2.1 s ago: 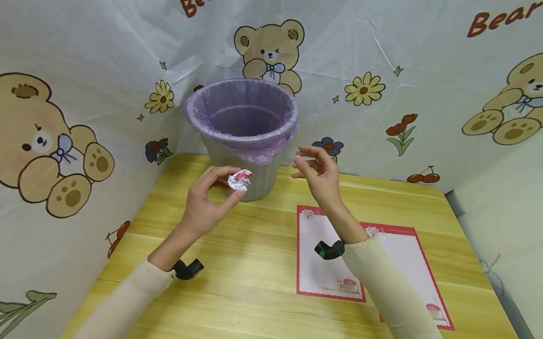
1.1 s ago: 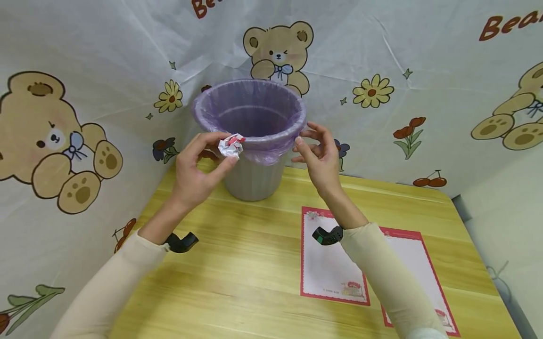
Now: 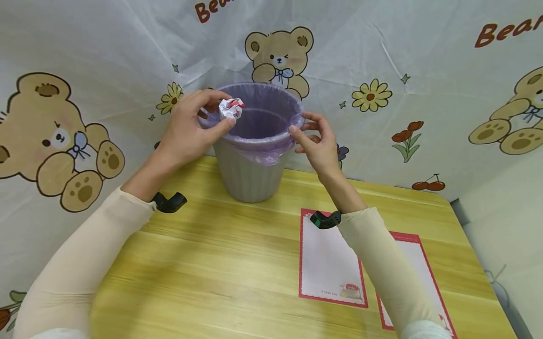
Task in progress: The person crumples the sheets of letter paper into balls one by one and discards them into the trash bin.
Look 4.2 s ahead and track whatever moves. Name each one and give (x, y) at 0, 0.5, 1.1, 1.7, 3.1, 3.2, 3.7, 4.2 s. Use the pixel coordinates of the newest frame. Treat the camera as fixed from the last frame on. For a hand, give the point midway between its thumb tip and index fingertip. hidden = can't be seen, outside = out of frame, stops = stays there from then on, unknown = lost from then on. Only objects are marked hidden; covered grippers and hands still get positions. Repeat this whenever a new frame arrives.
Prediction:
left hand: (234, 108) (241, 102) (241, 102) (248, 114) (264, 186) (266, 191) (282, 224) (301, 252)
right hand: (301, 121) (302, 121) (302, 121) (309, 126) (341, 203) (342, 210) (349, 238) (349, 253)

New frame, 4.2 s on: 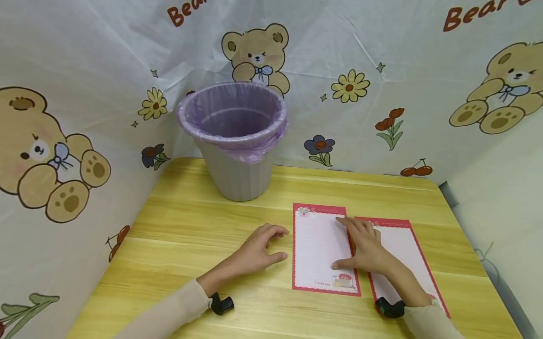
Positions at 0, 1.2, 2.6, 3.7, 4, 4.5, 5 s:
left hand: (291, 245) (299, 248) (299, 250) (304, 235) (305, 237) (303, 235) (298, 230)
right hand: (338, 243) (335, 250) (332, 252) (334, 248) (332, 251) (330, 252) (335, 246)

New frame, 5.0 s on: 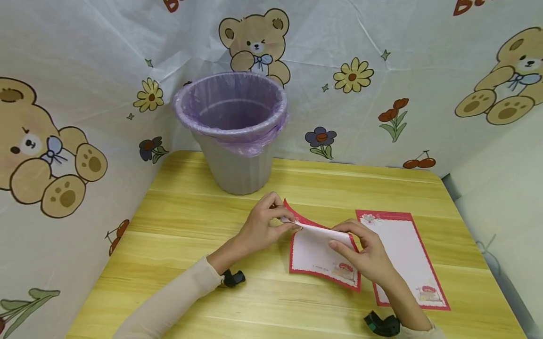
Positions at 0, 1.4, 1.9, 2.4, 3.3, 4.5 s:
red-bordered letter paper sheet: (320, 245) (319, 238) (318, 243) (318, 242) (315, 233) (315, 238)
left hand: (299, 225) (303, 234) (316, 244) (314, 239) (317, 231) (315, 232)
right hand: (336, 241) (333, 224) (324, 231) (320, 232) stops

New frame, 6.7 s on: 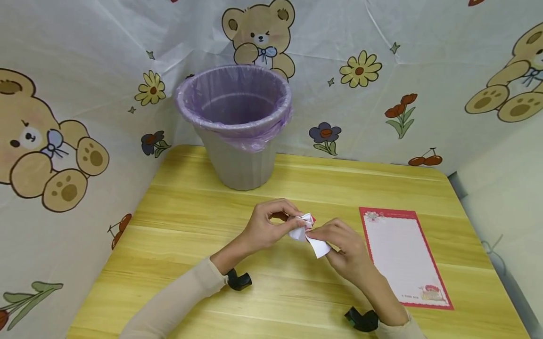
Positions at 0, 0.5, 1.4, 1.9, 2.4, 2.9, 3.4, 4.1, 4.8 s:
red-bordered letter paper sheet: (309, 233) (308, 234) (314, 231) (316, 223) (313, 225) (314, 227) (314, 233) (310, 221) (305, 219)
right hand: (314, 240) (315, 235) (325, 229) (326, 220) (322, 219) (319, 230) (318, 233) (317, 226) (315, 224)

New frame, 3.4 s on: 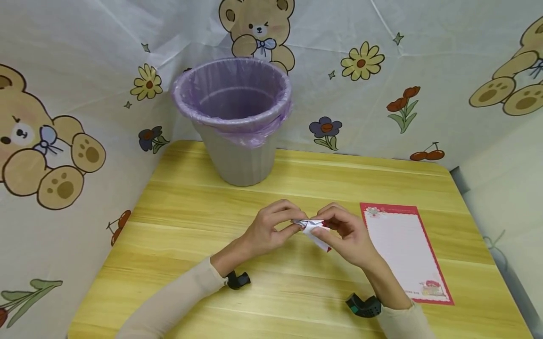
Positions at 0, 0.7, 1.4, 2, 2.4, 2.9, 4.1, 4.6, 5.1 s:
red-bordered letter paper sheet: (314, 230) (310, 218) (305, 216) (309, 215) (315, 232) (309, 233) (315, 222) (306, 227) (301, 212)
left hand: (309, 226) (311, 219) (312, 218) (310, 216) (315, 216) (313, 216) (321, 226) (314, 226) (309, 213)
right hand: (318, 230) (317, 223) (315, 221) (319, 215) (322, 217) (318, 223) (319, 217) (311, 222) (312, 217)

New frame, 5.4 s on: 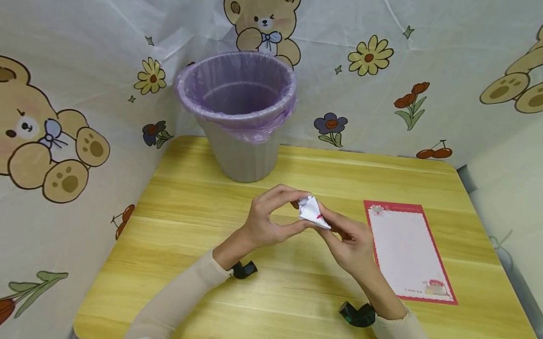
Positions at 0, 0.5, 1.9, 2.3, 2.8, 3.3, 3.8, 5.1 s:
red-bordered letter paper sheet: (311, 212) (311, 218) (316, 219) (317, 218) (314, 213) (314, 219) (310, 217) (298, 208)
left hand: (313, 209) (314, 215) (314, 214) (317, 219) (313, 214) (312, 220) (308, 219) (296, 209)
right hand: (318, 219) (320, 234) (320, 220) (322, 219) (317, 217) (321, 224) (318, 224) (305, 211)

